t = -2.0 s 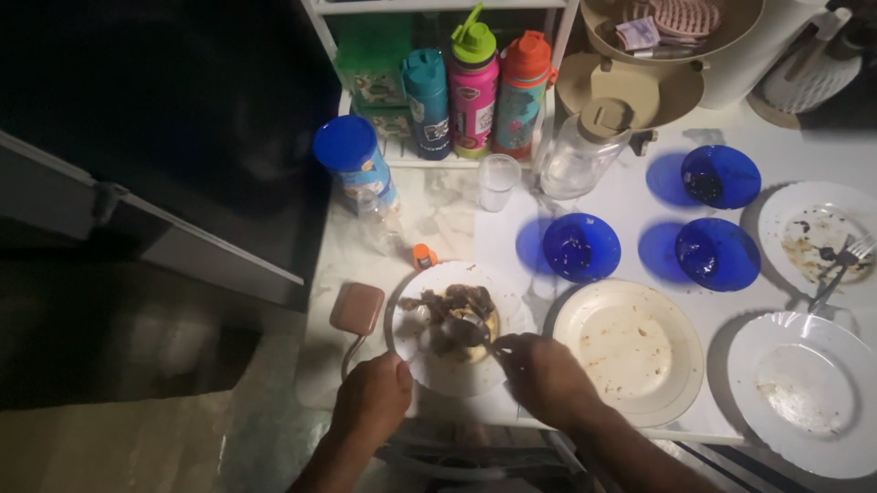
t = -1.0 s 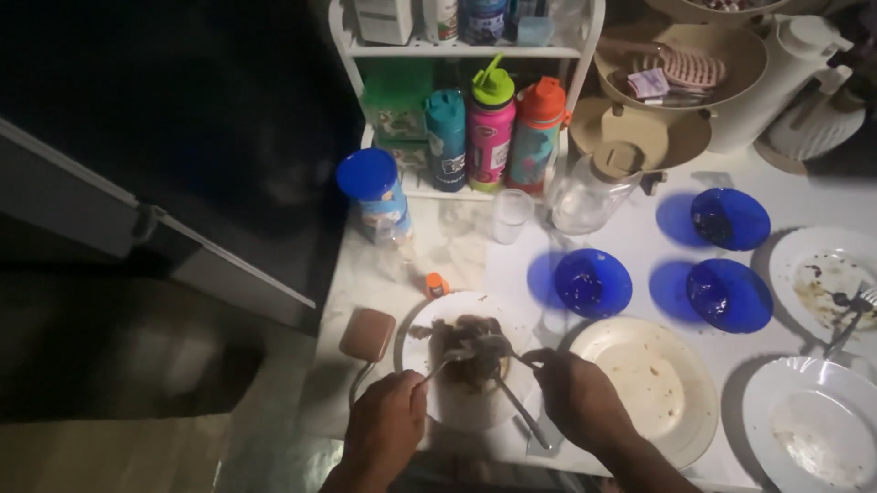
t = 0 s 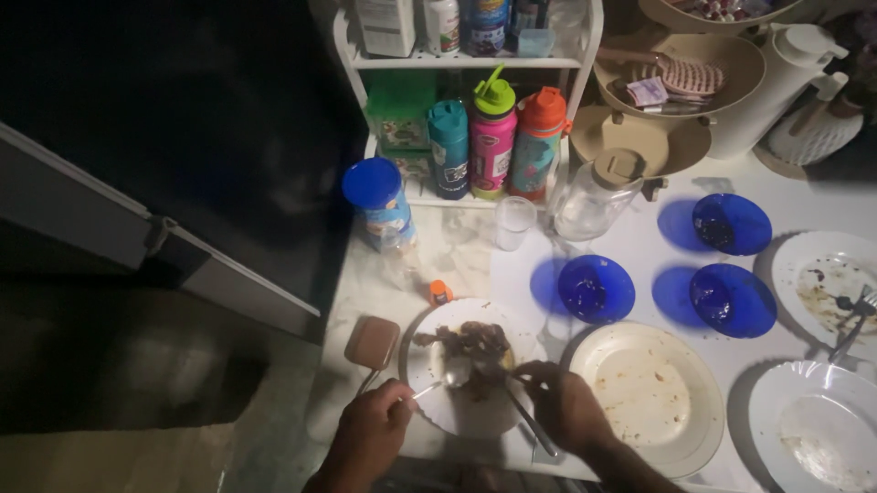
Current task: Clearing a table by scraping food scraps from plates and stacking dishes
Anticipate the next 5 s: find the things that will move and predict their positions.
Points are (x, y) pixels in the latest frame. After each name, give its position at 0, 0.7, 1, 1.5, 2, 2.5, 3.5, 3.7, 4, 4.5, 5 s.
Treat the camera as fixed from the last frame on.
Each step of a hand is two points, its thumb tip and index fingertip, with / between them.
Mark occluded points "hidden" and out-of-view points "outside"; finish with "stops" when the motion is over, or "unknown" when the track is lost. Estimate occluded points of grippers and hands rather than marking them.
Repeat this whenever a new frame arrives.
metal spoon: (504, 374) (501, 372) (499, 382) (511, 373) (521, 379) (605, 382) (673, 401) (678, 397) (676, 406) stops
metal spoon: (441, 382) (429, 364) (442, 384) (443, 382) (434, 378) (530, 375) (609, 399) (631, 396) (650, 448) stops
metal fork: (855, 318) (855, 318) (855, 318) (855, 318) (855, 318) (855, 318) (855, 318) (855, 318) (855, 318) (855, 318) outside
left hand: (405, 404)/(411, 403) (402, 398)/(403, 400) (446, 410)/(446, 408) (445, 422)/(443, 418) (410, 413)/(408, 420) (524, 420)/(526, 417) (617, 447)/(606, 437) (640, 418)/(636, 433) (644, 386)/(651, 404) (676, 382)/(677, 395) (730, 335)/(726, 343)
right hand: (531, 381)/(513, 379) (527, 387)/(511, 383) (528, 410)/(509, 387) (534, 372)/(519, 379) (552, 387)/(535, 387) (661, 424)/(630, 413) (700, 426)/(693, 448) (702, 420)/(707, 446) (831, 370)/(824, 360) (840, 396)/(851, 377) outside

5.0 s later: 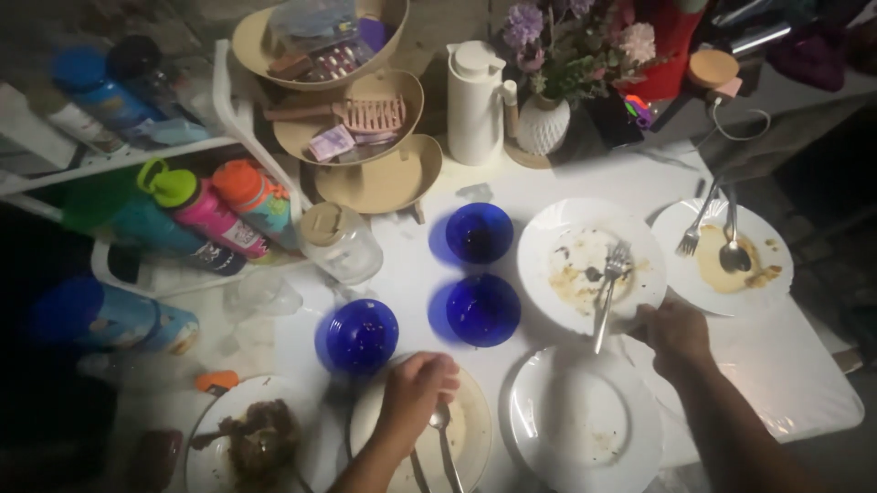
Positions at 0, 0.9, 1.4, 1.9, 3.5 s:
white plate with dark food scraps: (592, 267) (329, 424) (230, 478) (203, 457) (265, 375)
metal fork: (610, 292) (353, 413) (236, 456) (205, 403) (263, 417)
left hand: (444, 361)/(453, 365) (208, 445)/(258, 428) outside outside (181, 438)/(204, 428)
right hand: (638, 326)/(632, 309) (379, 398)/(364, 379) (260, 471)/(266, 424) (235, 423)/(239, 419) (304, 430)/(290, 418)

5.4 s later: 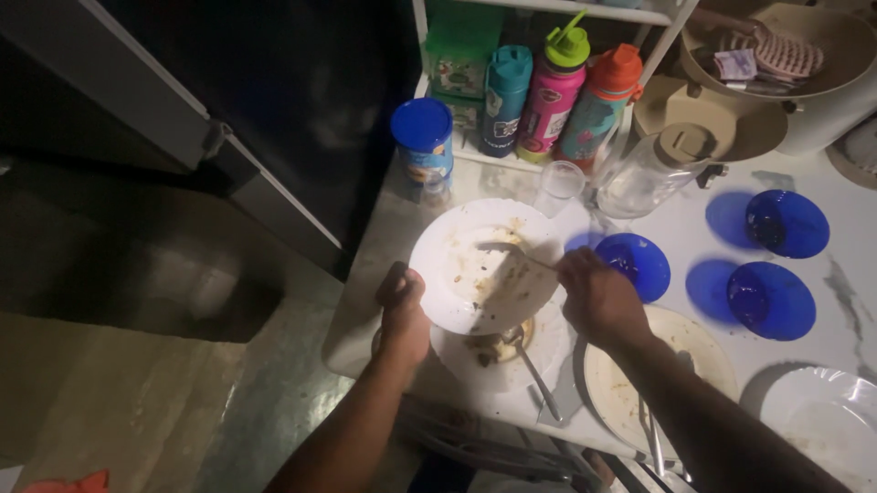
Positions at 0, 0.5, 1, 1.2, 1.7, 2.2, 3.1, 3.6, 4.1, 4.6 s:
white plate with dark food scraps: (485, 266) (476, 254) (468, 250) (474, 262) (464, 263) (462, 261) (465, 249) (469, 251) (472, 245) (478, 248)
metal fork: (518, 255) (508, 325) (521, 277) (502, 232) (516, 282) (529, 257) (511, 340) (537, 263) (518, 256) (519, 273)
left hand: (424, 281)/(414, 284) (404, 261)/(402, 267) (404, 252)/(404, 261) (397, 259)/(400, 267) (396, 263)/(399, 264) (395, 260)/(394, 267) (394, 268)/(402, 273) (401, 260)/(401, 267) (399, 266)/(391, 267) (382, 275)/(398, 275)
right hand: (566, 295)/(567, 297) (568, 349)/(556, 333) (567, 311)/(557, 304) (556, 257)/(546, 259) (552, 314)/(553, 299) (568, 320)/(569, 313) (554, 342)/(550, 360) (569, 300)/(570, 275) (580, 292)/(577, 301) (557, 329)/(555, 317)

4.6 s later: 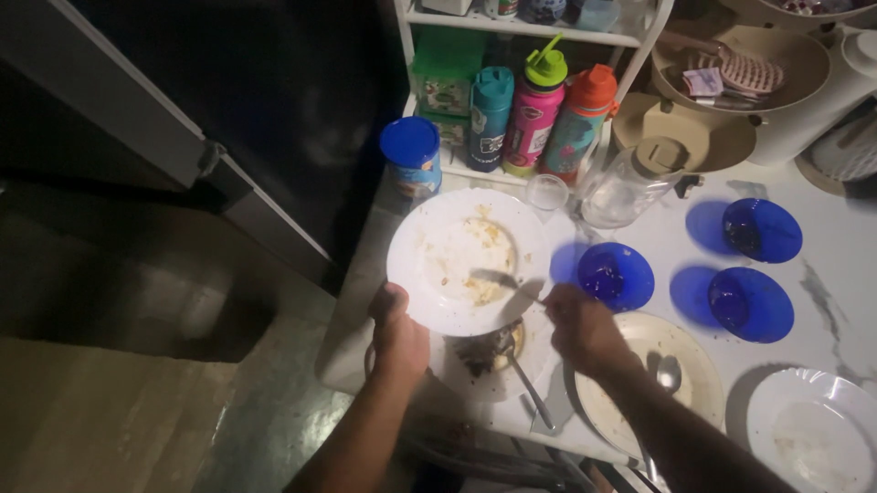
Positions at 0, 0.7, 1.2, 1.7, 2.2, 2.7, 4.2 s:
white plate with dark food scraps: (469, 262) (474, 261) (445, 253) (417, 251) (441, 286) (404, 283) (518, 347)
metal fork: (510, 285) (485, 268) (523, 263) (508, 324) (507, 342) (524, 345) (544, 338)
left hand: (374, 290)/(391, 290) (412, 305)/(393, 295) (394, 286)/(388, 281) (347, 283)/(359, 280) (369, 311)/(380, 315) (340, 306)/(353, 303) (451, 335)/(465, 352)
right hand: (548, 339)/(546, 328) (532, 295)/(528, 298) (572, 311)/(565, 304) (556, 332)/(561, 359) (538, 351)/(546, 376) (570, 368)/(554, 364) (584, 349)/(573, 369)

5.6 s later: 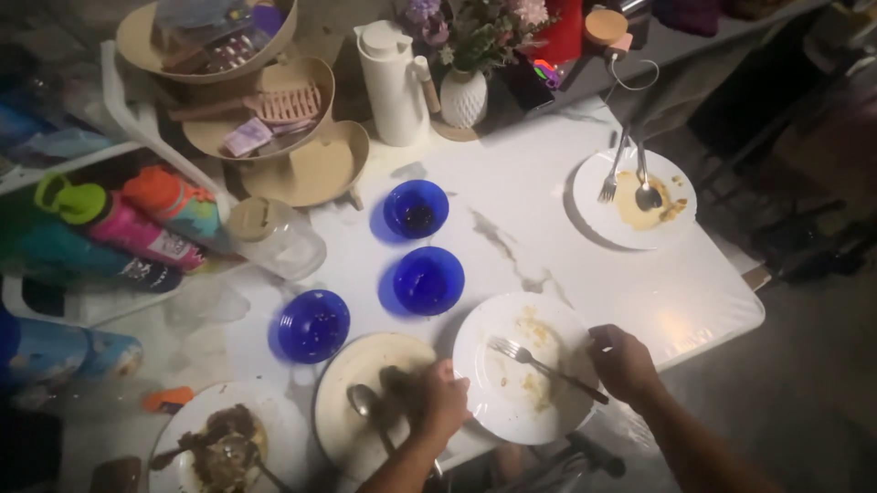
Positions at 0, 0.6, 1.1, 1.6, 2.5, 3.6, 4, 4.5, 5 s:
white plate with dark food scraps: (526, 367) (536, 369) (536, 341) (533, 323) stops
metal fork: (543, 367) (552, 370) (552, 342) (532, 321) (557, 334) stops
white plate with yellow sauce: (634, 199) (634, 199) (634, 199) (634, 199) (634, 199) (617, 222) (582, 241) (417, 309) (284, 423)
metal fork and spoon pair: (629, 175) (629, 175) (629, 175) (629, 175) (629, 175) (614, 192) (567, 206) (395, 269) (256, 384)
left hand: (464, 379)/(463, 369) (477, 390)/(464, 366) (473, 360)/(473, 337) (483, 352)/(470, 328) (512, 311)/(517, 307) (564, 230)/(555, 216) (512, 251)/(511, 242) (333, 331)/(338, 328) (181, 475)/(220, 464)
right hand: (597, 346)/(590, 338) (606, 343)/(596, 337) (604, 311)/(596, 321) (554, 321)/(551, 330) (648, 237)/(625, 253) (658, 255)/(668, 253) (642, 266)/(648, 262) (476, 338)/(479, 329) (333, 413)/(330, 389)

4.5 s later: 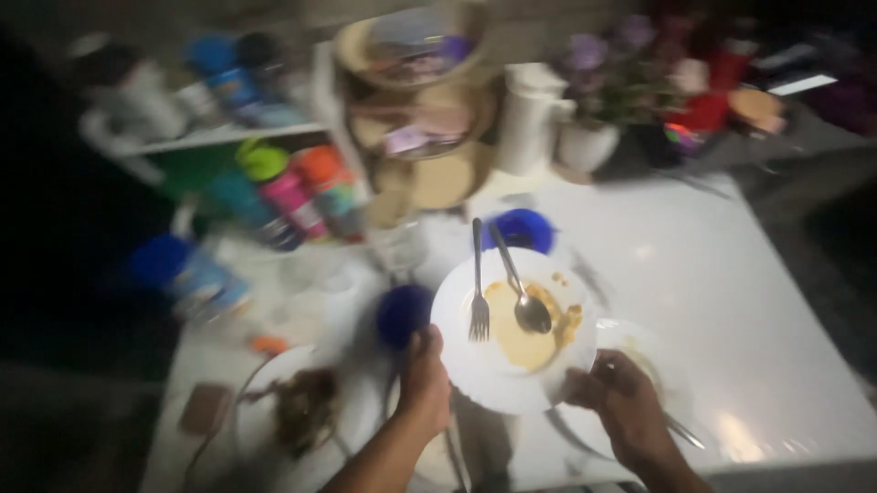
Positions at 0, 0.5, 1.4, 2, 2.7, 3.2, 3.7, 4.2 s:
white plate with yellow sauce: (514, 329) (353, 400) (305, 442) (297, 442) (241, 438) (222, 433) (223, 409) (224, 409)
metal fork and spoon pair: (500, 286) (335, 356) (261, 415) (287, 412) (205, 399) (246, 368) (302, 409) (281, 344)
left hand: (433, 327)/(430, 325) (266, 415)/(294, 417) (228, 459)/(226, 446) (205, 433)/(229, 439) (152, 436)/(182, 434) (134, 432)/(168, 427) (140, 433)/(166, 429) (139, 438)/(164, 431)
right hand: (575, 372)/(577, 364) (418, 402)/(417, 379) (241, 396)/(244, 390) (284, 386)/(277, 387) (226, 378)/(255, 369) (241, 363)/(279, 353) (313, 407)/(329, 410) (301, 345)/(319, 354)

